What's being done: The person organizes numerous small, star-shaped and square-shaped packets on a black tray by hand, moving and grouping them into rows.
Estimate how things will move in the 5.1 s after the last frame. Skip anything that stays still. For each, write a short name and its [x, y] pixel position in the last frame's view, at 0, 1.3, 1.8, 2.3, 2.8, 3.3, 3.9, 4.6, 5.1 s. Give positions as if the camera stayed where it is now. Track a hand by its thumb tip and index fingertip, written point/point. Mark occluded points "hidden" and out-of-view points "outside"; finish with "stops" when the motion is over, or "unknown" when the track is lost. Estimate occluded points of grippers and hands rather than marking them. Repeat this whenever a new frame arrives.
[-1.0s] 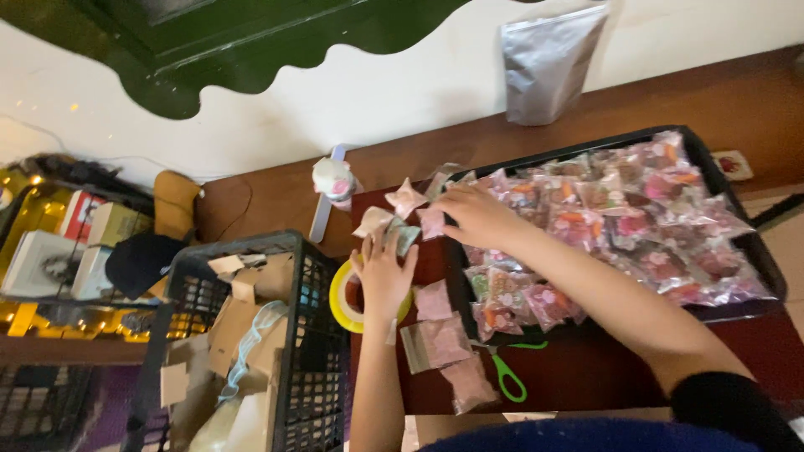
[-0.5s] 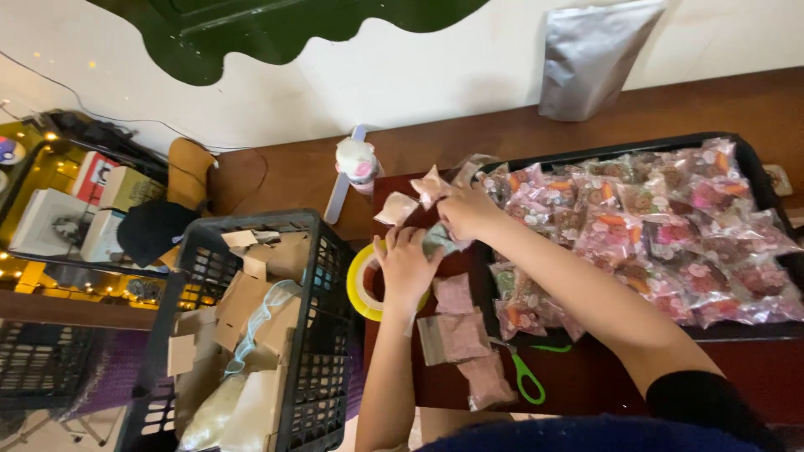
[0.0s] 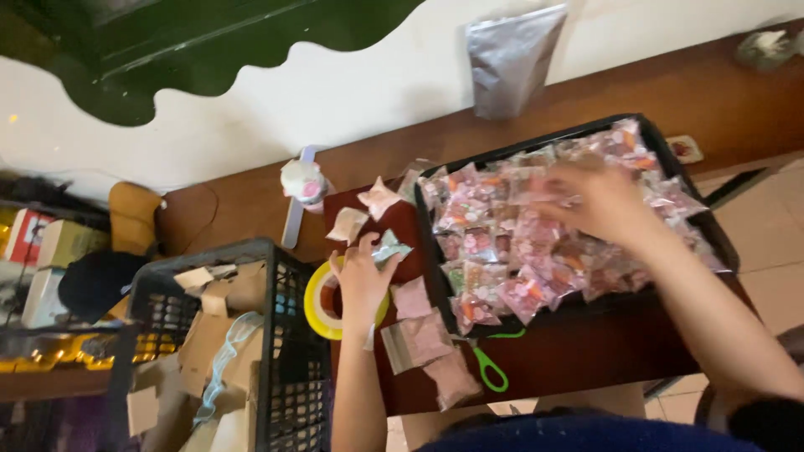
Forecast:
pink square packet: [426, 336] [426, 336] [426, 336] [426, 336] [426, 336] [428, 332] [412, 286] hidden hidden
flat printed plastic bags: [397, 348] [397, 348] [397, 348] [397, 348] [397, 348] [397, 348] [397, 348] [397, 348] [419, 336]
left hand: [397, 255]/[375, 236] [349, 230]/[329, 219] [359, 238]/[335, 218] [497, 247]/[512, 234] [487, 298]/[482, 260] [434, 359]/[416, 313] [436, 306]/[401, 265] [509, 243]/[521, 213] [423, 336]/[416, 307]
right hand: [536, 208]/[542, 187] [383, 184]/[383, 179] [380, 206]/[379, 182] [500, 217]/[489, 200] [463, 246]/[451, 219] [412, 299]/[397, 271] [559, 204]/[552, 177] [579, 243]/[582, 229] [448, 344]/[439, 323]

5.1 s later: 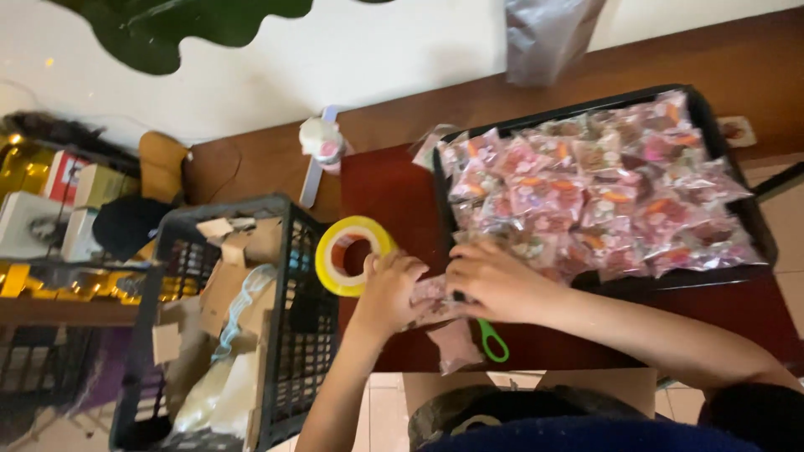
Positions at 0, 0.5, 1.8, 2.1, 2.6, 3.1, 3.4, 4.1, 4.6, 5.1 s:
dusty pink packet: [455, 344] [436, 306] hidden hidden hidden hidden hidden hidden hidden hidden
flat printed plastic bags: [430, 299] hidden [429, 272] [429, 278] [435, 281] [419, 230] [431, 227] [419, 223] [437, 237] [437, 237]
yellow tape roll: [356, 255] [356, 255] [356, 255] [356, 255] [356, 255] [350, 257] [359, 251] [376, 238] [388, 245] [389, 237]
left hand: [433, 299]/[429, 270] [422, 302]/[416, 268] [420, 273]/[420, 257] [420, 281]/[418, 251] [416, 269]/[416, 258] [418, 258]/[399, 242] [396, 274]/[374, 252] [404, 249]/[380, 231] [424, 267]/[404, 240] [398, 276]/[397, 237]
right hand: [458, 309]/[450, 288] [444, 332]/[437, 300] [553, 183]/[569, 159] [527, 185]/[533, 155] [438, 265]/[434, 243] [447, 244]/[447, 240] [449, 229]/[446, 214] [431, 240]/[428, 216] [473, 212]/[471, 189] [548, 182]/[534, 152]

